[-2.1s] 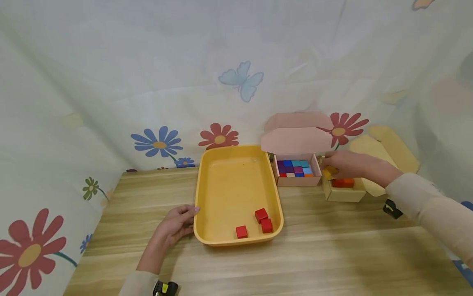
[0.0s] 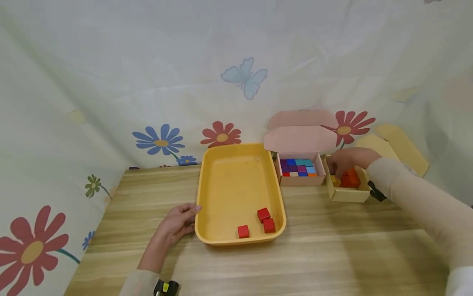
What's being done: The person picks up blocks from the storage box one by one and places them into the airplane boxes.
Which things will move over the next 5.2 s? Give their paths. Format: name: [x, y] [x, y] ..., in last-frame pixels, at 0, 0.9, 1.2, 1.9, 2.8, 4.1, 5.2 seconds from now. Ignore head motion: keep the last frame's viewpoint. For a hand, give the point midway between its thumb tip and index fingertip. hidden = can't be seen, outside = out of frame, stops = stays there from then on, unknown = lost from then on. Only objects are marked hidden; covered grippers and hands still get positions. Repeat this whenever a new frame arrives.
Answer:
red block: [263, 215] [263, 215] [263, 215] hidden hidden [280, 182] [338, 164]
right hand: [327, 176] [266, 200] [255, 215] [254, 217] [255, 208] [274, 187] [327, 170]

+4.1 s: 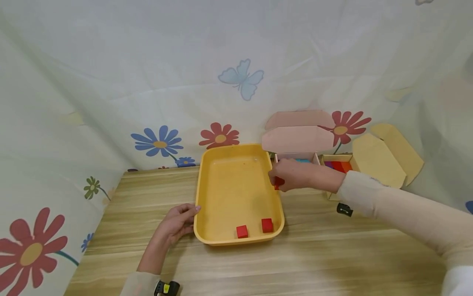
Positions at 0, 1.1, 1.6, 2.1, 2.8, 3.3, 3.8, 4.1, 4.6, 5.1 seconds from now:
red block: [278, 182] [335, 164] [343, 173] [343, 182] [341, 186] stops
right hand: [271, 186] [324, 169] [337, 174] [336, 182] [334, 185] [313, 177] [279, 183] [260, 198] [236, 229] [238, 237]

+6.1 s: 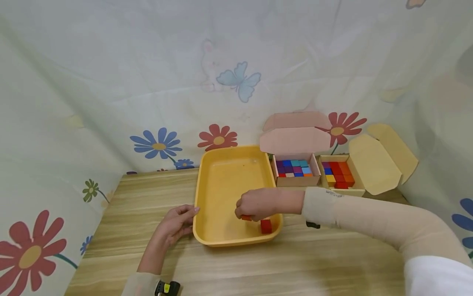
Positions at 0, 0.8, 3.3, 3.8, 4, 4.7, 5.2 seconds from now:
red block: [246, 217] [274, 189] [349, 184] hidden hidden hidden [352, 185]
right hand: [242, 216] [269, 191] [338, 185] unknown

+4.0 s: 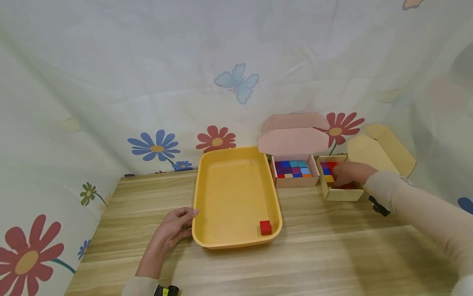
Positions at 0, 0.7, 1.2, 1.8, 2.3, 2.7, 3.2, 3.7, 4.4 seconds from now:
red block: [265, 228] [265, 228] [265, 228] [264, 230] [262, 227] [275, 194] [329, 175] [333, 178] [333, 186]

